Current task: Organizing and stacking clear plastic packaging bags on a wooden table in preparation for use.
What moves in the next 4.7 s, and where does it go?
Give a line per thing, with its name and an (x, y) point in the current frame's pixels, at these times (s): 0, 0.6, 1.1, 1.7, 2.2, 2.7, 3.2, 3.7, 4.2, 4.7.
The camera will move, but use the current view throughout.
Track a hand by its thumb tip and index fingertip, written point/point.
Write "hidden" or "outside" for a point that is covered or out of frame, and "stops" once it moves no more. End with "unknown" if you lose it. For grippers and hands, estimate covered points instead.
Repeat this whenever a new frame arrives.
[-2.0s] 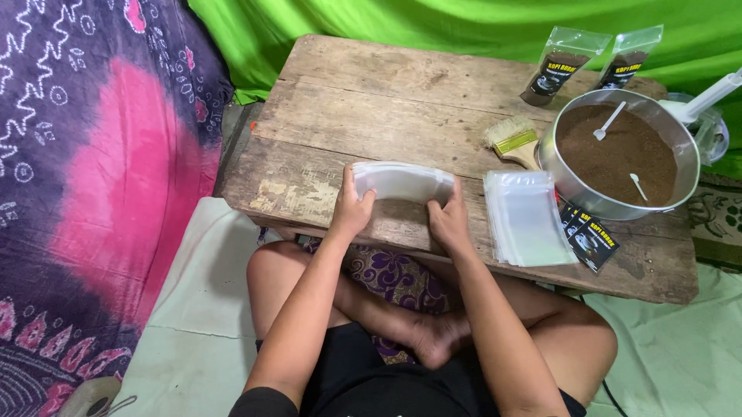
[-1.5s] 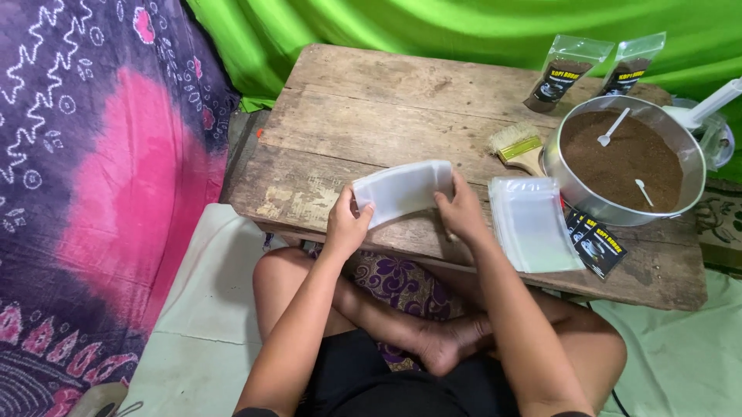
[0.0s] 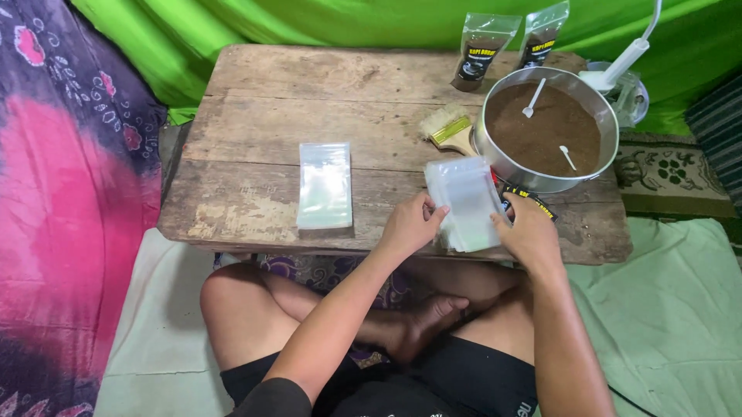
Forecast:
small bunch of clear zip bags: hidden (446, 210) (451, 205) (442, 199) (447, 198) (447, 202) (454, 200) (447, 292) (387, 281) (438, 226)
left hand: (443, 210)/(431, 211) (430, 205)/(432, 202) (421, 197)/(422, 194) (408, 195)/(409, 191) (409, 193)/(410, 188) (414, 196)/(414, 183) (414, 196)/(415, 181) (422, 279)/(419, 253) (352, 304)/(346, 294) (405, 224)/(392, 220)
right hand: (496, 217)/(505, 199) (478, 222)/(485, 208) (490, 218)/(496, 214) (487, 225)/(494, 206) (494, 205)/(500, 197) (489, 214)/(501, 200) (510, 198)/(500, 186) (466, 257)/(467, 221) (427, 283)/(430, 263) (473, 233)/(483, 229)

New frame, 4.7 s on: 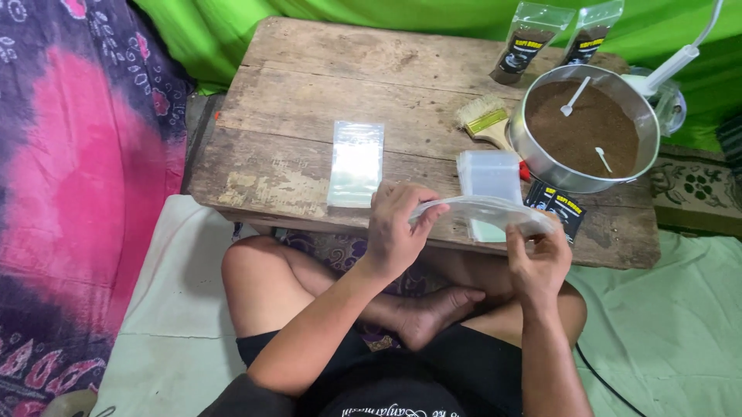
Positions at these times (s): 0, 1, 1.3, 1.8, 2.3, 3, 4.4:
small bunch of clear zip bags: (482, 211) (472, 203) (465, 206) (468, 241) (390, 157) (369, 158) hidden
left hand: (452, 204)/(437, 200) (431, 198)/(434, 192) (428, 208)/(425, 191) (424, 219)/(440, 210) (302, 169)/(291, 155) (314, 168)/(312, 155) (481, 205)/(473, 205)
right hand: (511, 223)/(522, 220) (496, 219)/(521, 201) (489, 232)/(509, 207) (491, 253)/(508, 225) (417, 178)/(417, 177) (402, 170)/(400, 166) (525, 208)/(539, 193)

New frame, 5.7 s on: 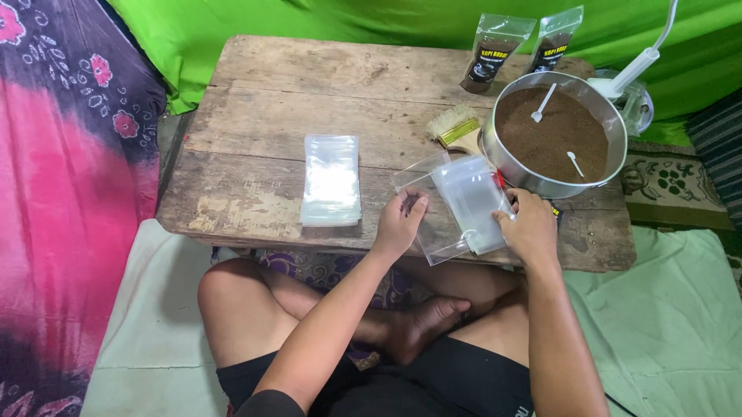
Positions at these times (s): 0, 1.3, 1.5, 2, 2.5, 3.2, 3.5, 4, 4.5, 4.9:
small bunch of clear zip bags: (441, 210) (455, 212) (455, 212) (459, 208) (453, 209) (459, 212) (447, 203) (458, 203) (428, 221) (245, 160)
left hand: (425, 198)/(426, 199) (435, 207)/(434, 203) (436, 206)/(433, 204) (433, 204)/(430, 197) (431, 203)/(428, 197) (433, 205)/(429, 199) (422, 198)/(418, 195) (423, 201)/(419, 197) (414, 213)/(403, 194) (218, 162)/(232, 154)
right hand: (495, 216)/(510, 198) (510, 209)/(514, 212) (511, 207)/(521, 211) (507, 200)/(511, 206) (501, 216)/(508, 201) (495, 217)/(484, 205) (497, 216)/(508, 196) (514, 208)/(516, 201) (479, 220)/(455, 217) (291, 180)/(285, 119)

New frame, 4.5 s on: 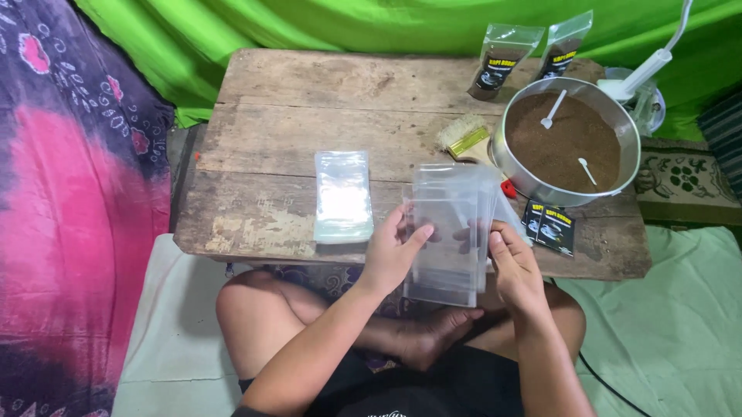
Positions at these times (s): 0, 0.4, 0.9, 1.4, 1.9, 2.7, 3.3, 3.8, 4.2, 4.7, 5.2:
stack of clear plastic bags: (343, 198) (343, 198) (343, 198) (343, 198) (343, 198) (343, 198) (343, 198) (352, 202) (366, 224) (369, 212) (375, 215)
small bunch of clear zip bags: (448, 234) (265, 181) (248, 197) (252, 197) (253, 189) (477, 206) (374, 197) (349, 193) hidden hidden hidden
left hand: (434, 227)/(421, 208) (239, 184)/(253, 175) (226, 214)/(204, 184) (228, 218)/(209, 195) (233, 213)/(223, 204) (336, 233)/(341, 215) (330, 238)/(332, 215) (326, 221)/(318, 215) (328, 228)/(308, 201) (342, 229)/(323, 189) (348, 232)/(329, 197)
right hand: (499, 233)/(475, 229) (310, 198)/(304, 138) (287, 195)/(280, 157) (288, 194)/(282, 175) (281, 194)/(273, 174) (514, 233)/(525, 217) (398, 163)/(391, 135) (353, 172)/(341, 146) (391, 218)/(392, 199) (392, 235)/(410, 191) (399, 233)/(418, 190)

